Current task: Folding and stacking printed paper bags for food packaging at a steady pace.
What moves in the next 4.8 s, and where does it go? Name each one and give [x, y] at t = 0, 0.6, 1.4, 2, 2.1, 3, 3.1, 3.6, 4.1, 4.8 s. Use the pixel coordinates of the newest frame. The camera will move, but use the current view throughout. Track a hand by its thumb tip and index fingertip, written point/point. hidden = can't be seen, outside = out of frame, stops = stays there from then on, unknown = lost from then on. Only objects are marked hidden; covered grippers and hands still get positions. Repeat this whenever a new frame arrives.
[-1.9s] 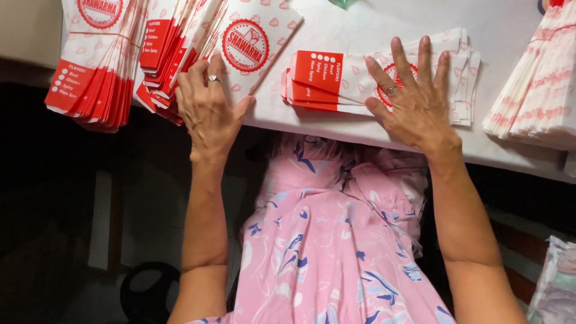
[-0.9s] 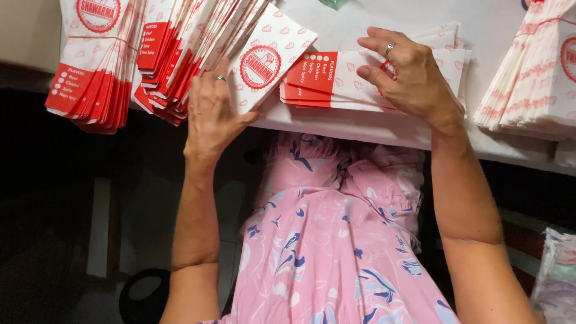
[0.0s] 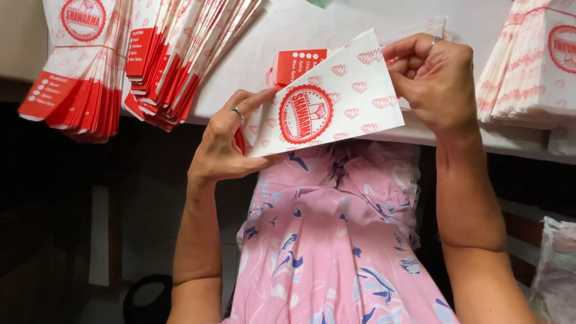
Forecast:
nested bunch of shawarma bags: [315, 110] [312, 117] [255, 118] [303, 130] [275, 129] [324, 134] [322, 135] [279, 132] [261, 136] [220, 117]
single shawarma paper bag: hidden [401, 92] [369, 69] [369, 69] [369, 69] hidden hidden hidden hidden hidden
single shawarma paper bag: hidden hidden hidden [393, 107] [373, 103] [354, 65] [354, 65] [354, 65] [354, 65] hidden
single shawarma paper bag: hidden hidden hidden hidden hidden hidden [404, 119] [361, 115] [368, 98] [376, 76]
left hand: [280, 154]/[271, 87] [276, 156]/[270, 98] [230, 163]/[215, 111] [272, 165]/[264, 112] [244, 163]/[236, 114] [290, 169]/[285, 112] [288, 169]/[282, 112] [254, 163]/[247, 120] [223, 169]/[211, 133] [171, 174]/[148, 145]
right hand: [373, 68]/[381, 54] [387, 69]/[396, 70] [491, 52]/[487, 29] [410, 87]/[413, 73] [442, 66]/[444, 55] [387, 106]/[393, 95] [393, 104]/[400, 87] [431, 69]/[439, 60] [447, 57]/[454, 48] [467, 61]/[456, 49]

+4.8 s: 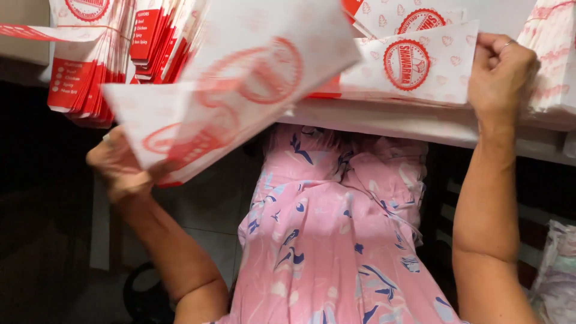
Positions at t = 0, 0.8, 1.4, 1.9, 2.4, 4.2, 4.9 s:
stack of red and white shawarma bags: [364, 86] [364, 86] [364, 86] [364, 86] [379, 67] [377, 47] [377, 47]
nested bunch of shawarma bags: [225, 103] [142, 88] [416, 66] hidden hidden hidden hidden
left hand: [173, 161]/[151, 130] [141, 144]/[91, 124] [361, 117]/[395, 24] [418, 47]/outside [336, 91]/[375, 12] [220, 11]/outside outside
right hand: [485, 54]/[474, 41] [465, 50]/[469, 50] [490, 88]/[498, 54] [393, 124]/outside [407, 119]/[393, 15] [384, 92]/[402, 32] [418, 75]/[419, 18]

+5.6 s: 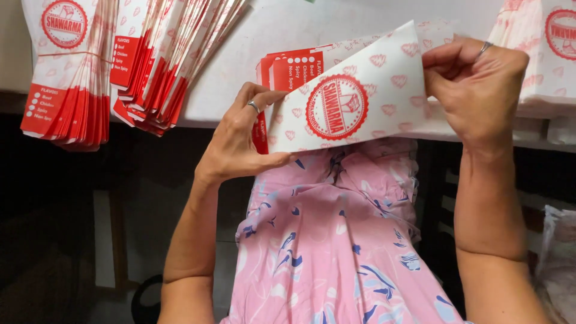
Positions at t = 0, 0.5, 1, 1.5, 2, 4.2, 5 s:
nested bunch of shawarma bags: [342, 103] [326, 111] [148, 105] [309, 124] [303, 130] [262, 54] [335, 92]
single shawarma paper bag: hidden [408, 83] [372, 58] [346, 56] [346, 56] hidden hidden
single shawarma paper bag: hidden hidden hidden hidden [388, 109] [493, 66] [354, 54]
left hand: [292, 157]/[283, 94] [277, 157]/[267, 101] [137, 187]/[111, 130] [250, 181]/[256, 122] [253, 177]/[254, 122] [238, 55]/[238, 44] [290, 146]/[292, 91]
right hand: [410, 61]/[419, 54] [413, 73]/[422, 52] [459, 49]/[460, 49] [378, 101]/[394, 75] [400, 78]/[410, 73] [558, 54]/[571, 37] [403, 73]/[428, 53]

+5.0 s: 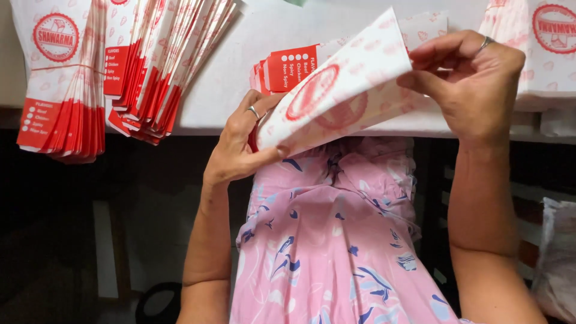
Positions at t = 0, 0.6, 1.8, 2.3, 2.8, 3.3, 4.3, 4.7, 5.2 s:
stack of red and white shawarma bags: [328, 56] [328, 56] [328, 56] [328, 56] [328, 56] [328, 56] [328, 56] [328, 56] [346, 65]
nested bunch of shawarma bags: [328, 95] [318, 142] [161, 123] [307, 134] [267, 133] [207, 126] [93, 83] [137, 50] [137, 50]
single shawarma paper bag: hidden hidden [364, 69] [341, 56] [341, 56] hidden hidden hidden hidden
single shawarma paper bag: hidden hidden hidden hidden [364, 95] [338, 69] [338, 69] hidden hidden
single shawarma paper bag: hidden hidden hidden hidden hidden hidden [374, 33] [360, 60] hidden
left hand: [286, 150]/[286, 96] [278, 185]/[274, 128] [153, 195]/[121, 145] [267, 176]/[262, 126] [236, 179]/[224, 131] [189, 187]/[175, 144] [112, 132]/[59, 93] [175, 55]/[76, 35] [304, 94]/[329, 14]
right hand: [395, 74]/[418, 53] [380, 114]/[379, 105] [455, 35]/[448, 41] [366, 95]/[378, 86] [445, 53]/[447, 33] [472, 41]/[466, 18] [467, 44]/[485, 28] [474, 47]/[466, 24] [389, 117]/[354, 24]

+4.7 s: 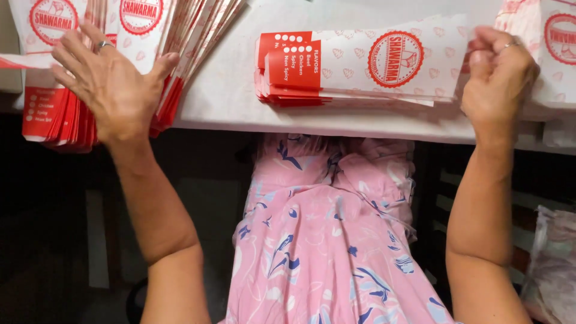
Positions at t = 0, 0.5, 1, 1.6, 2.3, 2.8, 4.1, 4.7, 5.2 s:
stack of red and white shawarma bags: [356, 76] [358, 72] [358, 74] [358, 76] [359, 83] [341, 34] [347, 55] [370, 73] [367, 74]
rubber-banded bundle of shawarma bags: [549, 45] [549, 45] [549, 45] [549, 45] [549, 45] [549, 45] [549, 45] [550, 59] [566, 70]
left hand: [181, 47]/[78, 21] [312, 93]/[342, 13] [348, 124]/[353, 30] [339, 89]/[341, 42] [340, 94]/[329, 41] [357, 85]/[267, 44] [345, 26]/[333, 9] [372, 61]/[348, 46] [366, 60]/[343, 47]
right hand: [487, 54]/[480, 30] [396, 121]/[368, 24] [378, 134]/[368, 29] [384, 64]/[376, 29] [392, 75]/[375, 46] [423, 55]/[412, 39] unknown

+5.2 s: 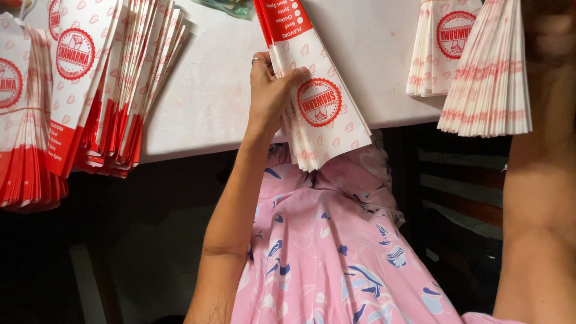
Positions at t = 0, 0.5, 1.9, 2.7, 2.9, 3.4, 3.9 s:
stack of red and white shawarma bags: [311, 81] [297, 75] [278, 70] [278, 70] [278, 70] [291, 76] [296, 70]
rubber-banded bundle of shawarma bags: [482, 44] [499, 55] [363, 79] [368, 72] [468, 34] [450, 29] [450, 29]
left hand: [303, 69]/[281, 60] [287, 64]/[271, 58] [332, 13]/[338, 11] [313, 1]/outside [344, 18]/outside [296, 66]/[263, 67] [304, 55]/[259, 39]

